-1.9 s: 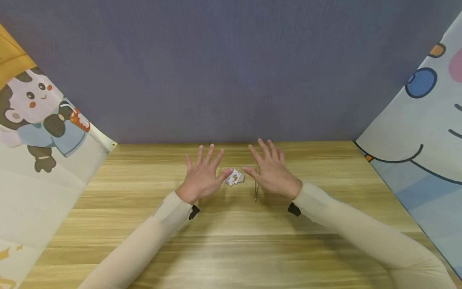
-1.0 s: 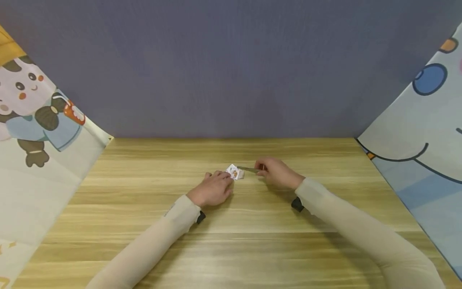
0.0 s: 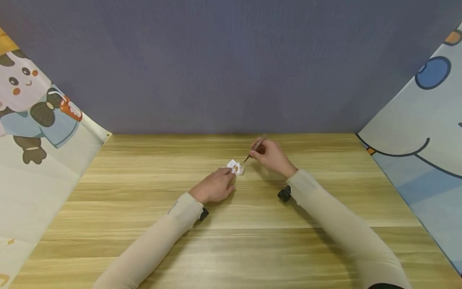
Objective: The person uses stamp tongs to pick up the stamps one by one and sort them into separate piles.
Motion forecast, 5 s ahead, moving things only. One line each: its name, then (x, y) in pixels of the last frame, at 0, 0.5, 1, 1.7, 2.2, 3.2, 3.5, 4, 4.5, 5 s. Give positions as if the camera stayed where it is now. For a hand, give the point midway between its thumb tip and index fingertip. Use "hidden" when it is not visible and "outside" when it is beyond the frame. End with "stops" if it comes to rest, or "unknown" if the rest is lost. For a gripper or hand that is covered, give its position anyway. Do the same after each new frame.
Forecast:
metal stamp tongs: (253, 151) (247, 148) (247, 148) (247, 149) (261, 139) (281, 142) (281, 141) (267, 146) (250, 151) (250, 149)
stamp with brown picture: (236, 168) (236, 168) (236, 168) (236, 168) (245, 157) (270, 157) (267, 159) stops
right hand: (252, 153) (245, 152) (245, 152) (245, 153) (257, 144) (280, 145) (280, 145) (263, 150) (247, 156) (247, 153)

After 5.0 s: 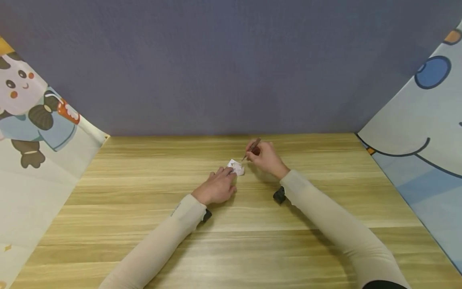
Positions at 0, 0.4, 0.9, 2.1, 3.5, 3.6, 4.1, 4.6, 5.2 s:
metal stamp tongs: (250, 150) (249, 152) (254, 143) (215, 143) (237, 134) (241, 135) (248, 143) (248, 142) (244, 141)
pale purple-printed stamp: (238, 168) (238, 167) (239, 159) (205, 160) (202, 157) stops
left hand: (238, 182) (239, 182) (239, 182) (209, 172) (215, 168) (220, 168) (238, 171) stops
right hand: (247, 154) (246, 155) (251, 147) (212, 146) (232, 140) (237, 142) (247, 147) (245, 146) (241, 146)

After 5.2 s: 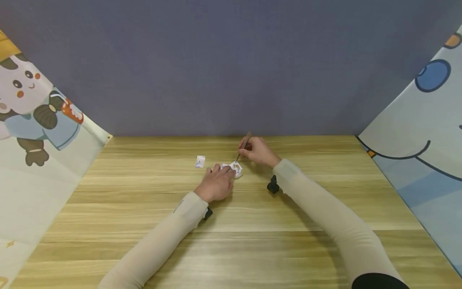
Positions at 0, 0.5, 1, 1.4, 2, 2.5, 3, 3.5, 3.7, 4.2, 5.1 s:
metal stamp tongs: (243, 147) (244, 146) (256, 141) (272, 141) (278, 146) (279, 147) (270, 145) (256, 151) (252, 152) (250, 153) (254, 145)
stamp with brown picture: (236, 166) (236, 163) (246, 157) (260, 157) (267, 162) stops
stamp with brown picture: hidden hidden hidden hidden (236, 170) (236, 170) (236, 170) (236, 170) (236, 170) (240, 168) (243, 160)
left hand: (237, 179) (237, 179) (238, 176) (251, 174) (268, 179) (269, 178) (251, 172) (236, 179) stops
right hand: (241, 151) (243, 149) (253, 143) (268, 144) (276, 151) (276, 152) (266, 148) (251, 154) (249, 155) (247, 156) (249, 148)

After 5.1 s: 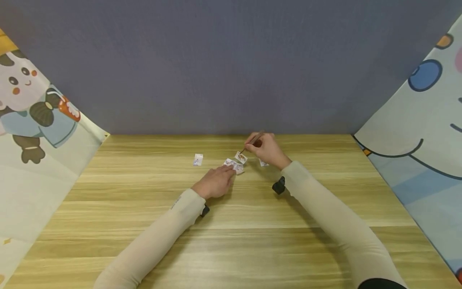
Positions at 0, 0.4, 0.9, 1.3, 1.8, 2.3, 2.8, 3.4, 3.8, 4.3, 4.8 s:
metal stamp tongs: (251, 144) (250, 140) (258, 138) (274, 143) (276, 148) (277, 146) (263, 147) (256, 151) (255, 152) (256, 148) (252, 142)
stamp with brown picture: (240, 158) (237, 154) (245, 152) (262, 157) (265, 161) (262, 167) stops
pale purple-printed stamp: hidden hidden hidden hidden hidden hidden (238, 166) (238, 166) (238, 164) (240, 161) (234, 154)
left hand: (236, 176) (231, 171) (234, 168) (258, 171) (264, 175) (257, 172) (234, 166) (236, 175) (237, 175) (238, 176) (230, 171)
right hand: (246, 146) (243, 143) (252, 141) (270, 147) (272, 150) (272, 150) (258, 151) (252, 156) (251, 156) (252, 152) (248, 145)

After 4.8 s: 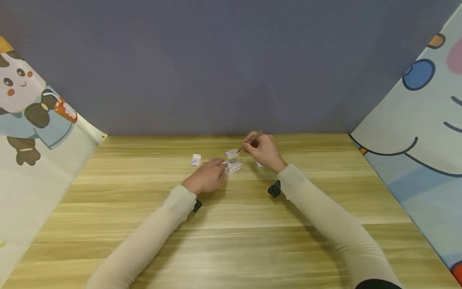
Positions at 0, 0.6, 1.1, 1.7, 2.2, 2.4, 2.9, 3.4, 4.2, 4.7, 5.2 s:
metal stamp tongs: (250, 141) (230, 140) (208, 145) (203, 150) (209, 147) (219, 144) (245, 148) (247, 153) (250, 147) (240, 144) (215, 142)
pale purple-printed stamp: (232, 153) (214, 153) (197, 163) (195, 164) (190, 161) stops
pale purple-printed stamp: hidden hidden hidden hidden hidden (233, 171) (233, 171) (236, 170) (234, 164) (226, 159) (203, 159)
left hand: (228, 170) (206, 165) (194, 168) (195, 174) (195, 172) (195, 171) (222, 173) (234, 181) (234, 181) (220, 173) (197, 168)
right hand: (245, 145) (225, 142) (205, 149) (200, 154) (205, 150) (215, 147) (242, 152) (244, 156) (247, 150) (236, 146) (212, 143)

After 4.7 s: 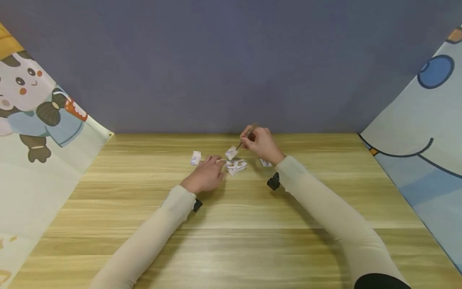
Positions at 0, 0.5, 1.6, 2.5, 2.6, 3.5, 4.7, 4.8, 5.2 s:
metal stamp tongs: (246, 137) (221, 136) (204, 140) (224, 133) (229, 133) (252, 143) (273, 133) (277, 134) (281, 140)
pale purple-printed stamp: (232, 153) (209, 153) (198, 156) stops
stamp with brown picture: (240, 165) (240, 165) (240, 165) (240, 165) (240, 165) (244, 161) (261, 151) (264, 154) (267, 157)
left hand: (227, 167) (204, 163) (200, 167) (206, 162) (212, 162) (241, 171) (247, 168) (251, 167) (263, 169)
right hand: (242, 140) (218, 138) (201, 144) (221, 136) (226, 136) (250, 146) (270, 137) (274, 138) (278, 143)

